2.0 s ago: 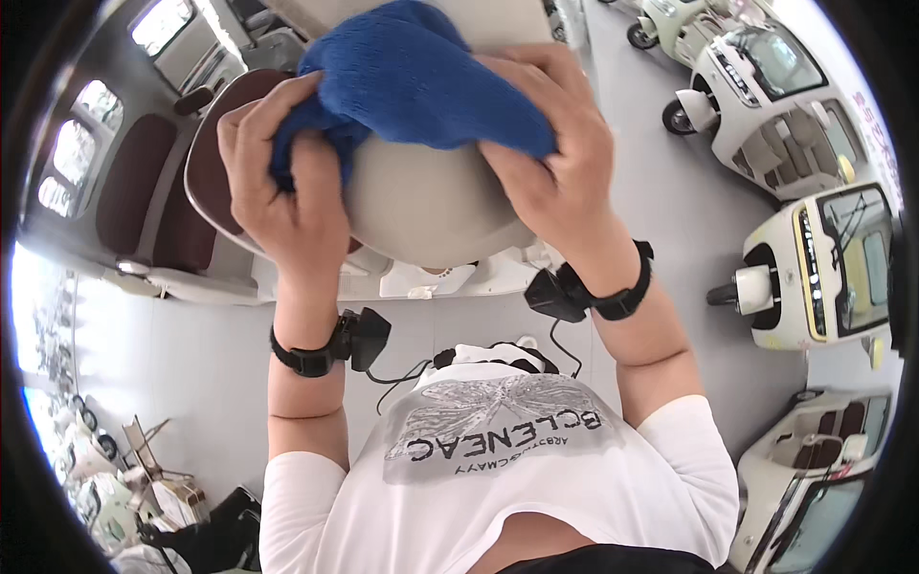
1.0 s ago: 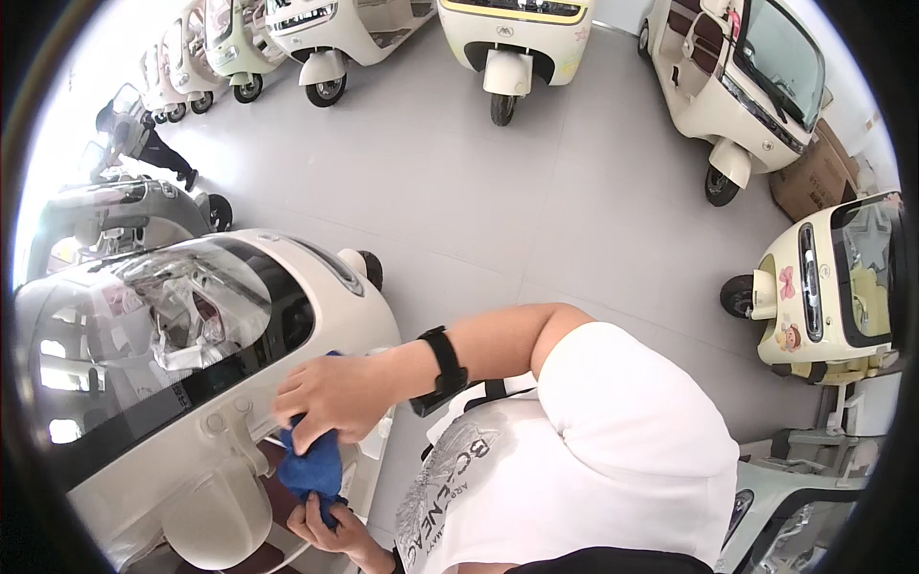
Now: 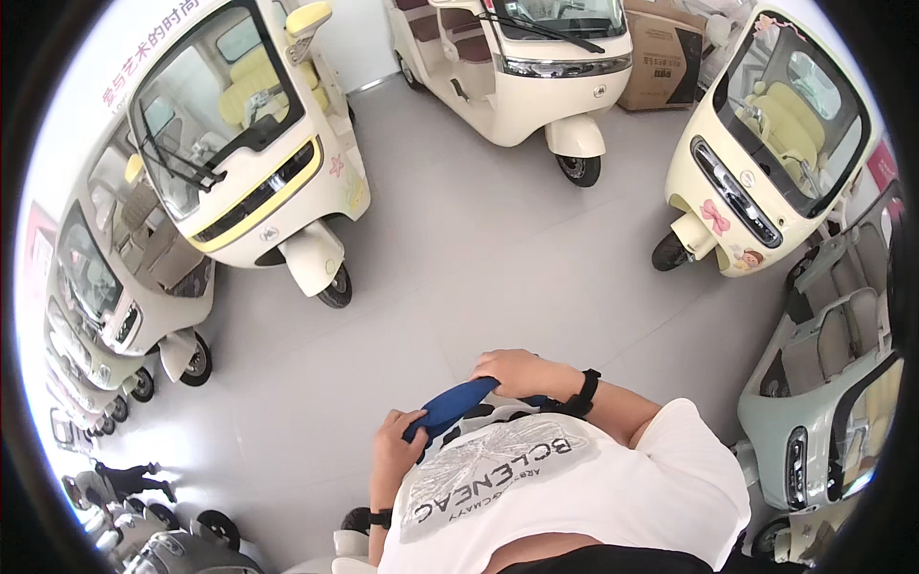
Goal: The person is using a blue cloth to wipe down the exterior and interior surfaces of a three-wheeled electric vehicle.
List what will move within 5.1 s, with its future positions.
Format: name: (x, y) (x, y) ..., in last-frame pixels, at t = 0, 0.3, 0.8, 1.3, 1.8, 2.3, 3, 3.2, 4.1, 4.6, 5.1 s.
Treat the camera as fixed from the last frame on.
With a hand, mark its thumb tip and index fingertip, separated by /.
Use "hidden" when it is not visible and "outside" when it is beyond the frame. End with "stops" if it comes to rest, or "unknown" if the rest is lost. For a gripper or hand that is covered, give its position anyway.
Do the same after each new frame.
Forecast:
blue cloth: (454, 402) (491, 303) (543, 182) (517, 111) (541, 38) (531, 29) (526, 15) outside outside outside outside
left hand: (421, 424)/(422, 408) (452, 307)/(463, 294) (511, 181)/(521, 174) (493, 105)/(500, 102) (515, 37)/(524, 29) (508, 28)/(515, 21) (508, 20)/(515, 10) (498, 4)/outside outside outside outside
right hand: (496, 385)/(476, 383) (537, 306)/(522, 292) (577, 189)/(567, 175) (548, 120)/(538, 113) (565, 50)/(556, 37) (549, 38)/(539, 26) (542, 20)/(533, 14) outside outside outside outside

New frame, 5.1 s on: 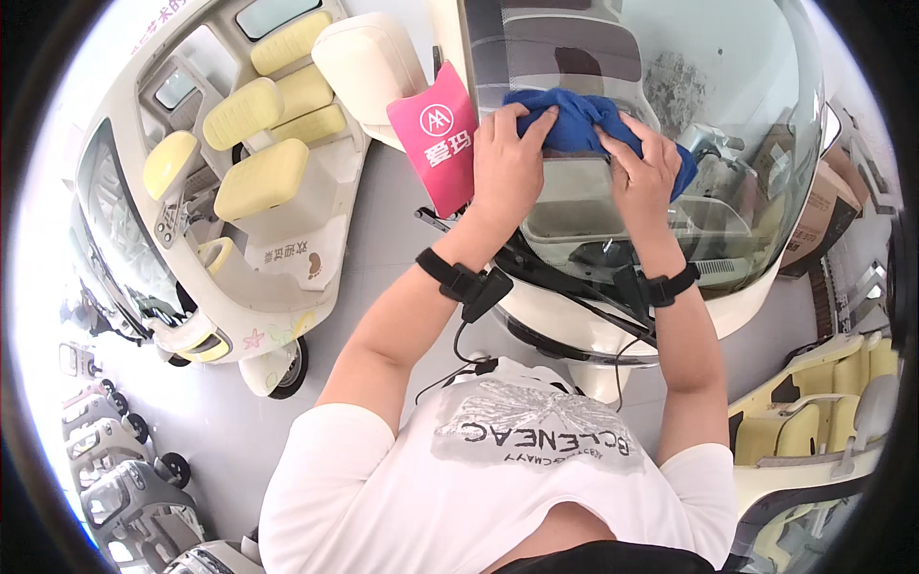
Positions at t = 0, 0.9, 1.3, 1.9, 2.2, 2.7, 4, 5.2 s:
blue cloth: (579, 122) (349, 93) (384, 88) (390, 117) (382, 89) (375, 114) (331, 155) (343, 125)
left hand: (531, 141)/(552, 108) (324, 108)/(319, 82) (362, 101)/(361, 75) (373, 120)/(355, 108) (359, 85)/(333, 78) (348, 99)/(327, 91) (346, 111)/(334, 107) (363, 125)/(342, 112)
right hand: (617, 148)/(598, 129) (381, 129)/(367, 94) (398, 128)/(394, 94) (411, 150)/(389, 135) (389, 130)/(418, 107) (387, 160)/(403, 143) (345, 196)/(352, 216) (365, 121)/(379, 143)

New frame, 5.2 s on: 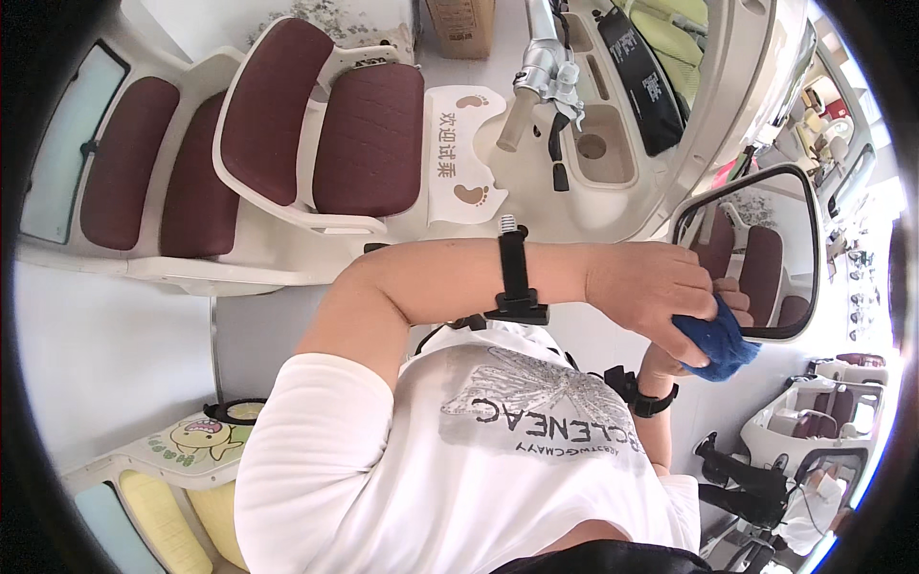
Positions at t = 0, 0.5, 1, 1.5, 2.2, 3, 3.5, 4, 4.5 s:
blue cloth: (718, 344) (655, 328) (728, 342) (658, 333) (659, 328) (678, 344) (631, 308) (592, 288) (498, 288)
left hand: (676, 335)/(694, 361) (617, 314)/(631, 331) (679, 334)/(705, 357) (612, 315)/(636, 330) (615, 322)/(641, 333) (627, 343)/(669, 357) (598, 301)/(630, 288) (593, 252)/(595, 231) (470, 297)/(483, 272)
right hand: (706, 316)/(709, 297) (666, 335)/(679, 333) (750, 359)/(759, 314) (674, 342)/(686, 338) (678, 332)/(697, 336) (699, 341)/(699, 326) (659, 312)/(677, 298) (588, 301)/(589, 285) (516, 291)/(512, 285)

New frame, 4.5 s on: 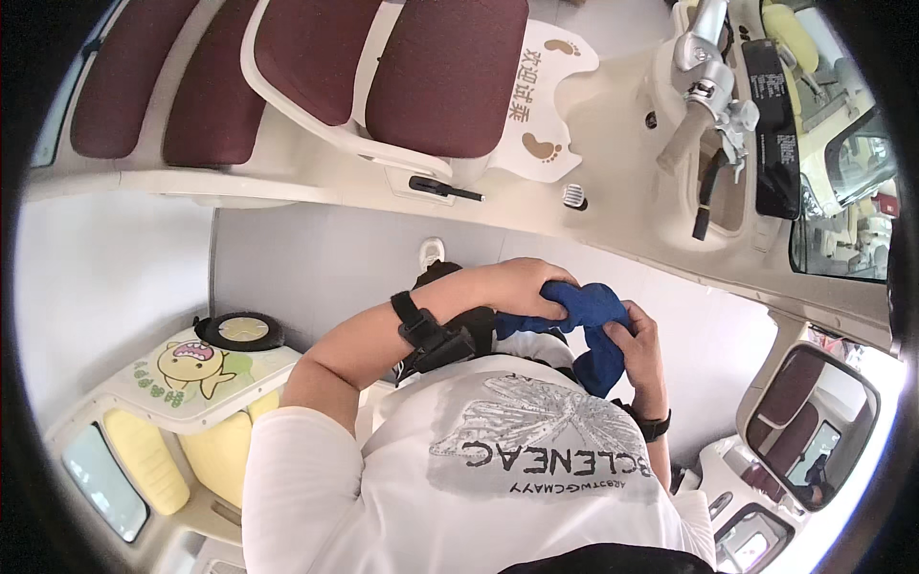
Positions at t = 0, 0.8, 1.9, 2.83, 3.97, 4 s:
blue cloth: (589, 311) (504, 231) outside (307, 14) outside outside
left hand: (560, 317)/(575, 285) (483, 241)/(499, 218) outside outside outside outside
right hand: (605, 321)/(602, 310) (652, 192)/(676, 179) (683, 183)/(689, 182) (670, 219)/(662, 223) (657, 252)/(653, 247) (656, 249)/(654, 245)

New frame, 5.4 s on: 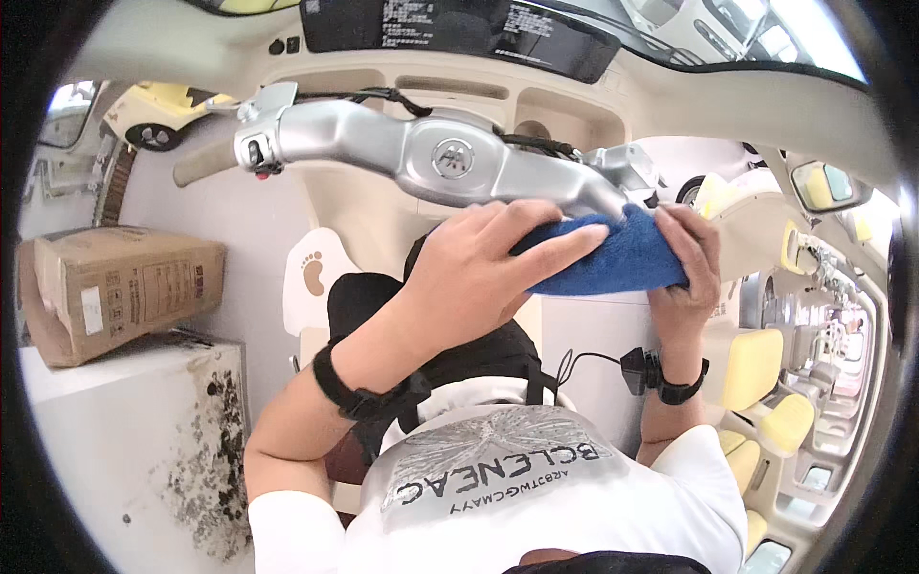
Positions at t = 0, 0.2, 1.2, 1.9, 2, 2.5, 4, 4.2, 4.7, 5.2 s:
blue cloth: (610, 255) (616, 218) (617, 241) (627, 235) (624, 246) (648, 176) (628, 227) (613, 263) (646, 182) (652, 192)
left hand: (532, 270)/(593, 227) (587, 240)/(630, 190) (597, 256)/(634, 245) (602, 243)/(636, 226) (587, 259)/(625, 243) (635, 175)/(655, 149) (598, 229)/(617, 208) (563, 273)/(580, 256) (641, 163)/(653, 142) (644, 185)/(663, 162)
right hand: (642, 250)/(655, 206) (636, 245)/(661, 201) (642, 289)/(664, 256) (643, 285)/(657, 261) (639, 292)/(653, 272) (637, 222)/(652, 185) (641, 272)/(662, 250) (627, 295)/(645, 274) (666, 226)/(669, 191) (675, 223)/(678, 190)

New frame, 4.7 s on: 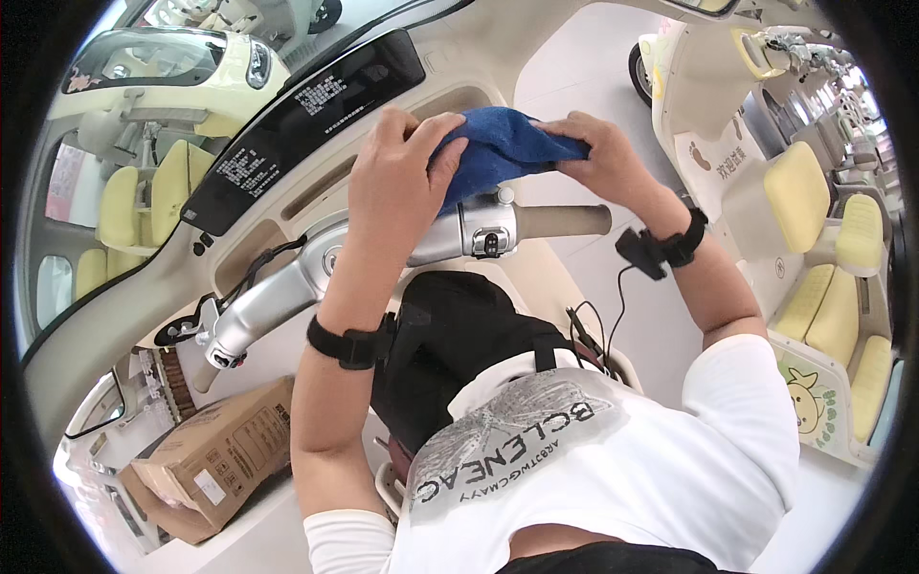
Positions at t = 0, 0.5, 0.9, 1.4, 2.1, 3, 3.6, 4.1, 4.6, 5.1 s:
blue cloth: (495, 148) (508, 152) (485, 259) (316, 248) (324, 224) (244, 291) (242, 295) (287, 322) (261, 293) (267, 299)
left hand: (460, 146)/(453, 118) (475, 168)/(471, 131) (434, 311)/(435, 280) (306, 268)/(301, 242) (332, 259)/(324, 222) (236, 331)/(211, 299) (245, 338)/(223, 311) (300, 354)/(287, 335) (254, 330)/(238, 307) (258, 339)/(239, 309)
right hand: (565, 160)/(538, 126) (572, 150)/(547, 117) (560, 254)/(522, 213) (342, 267)/(327, 250) (361, 255)/(341, 234) (304, 297)/(261, 261) (311, 289)/(267, 258) (346, 325)/(315, 300) (319, 290)/(288, 270) (320, 268)/(291, 251)

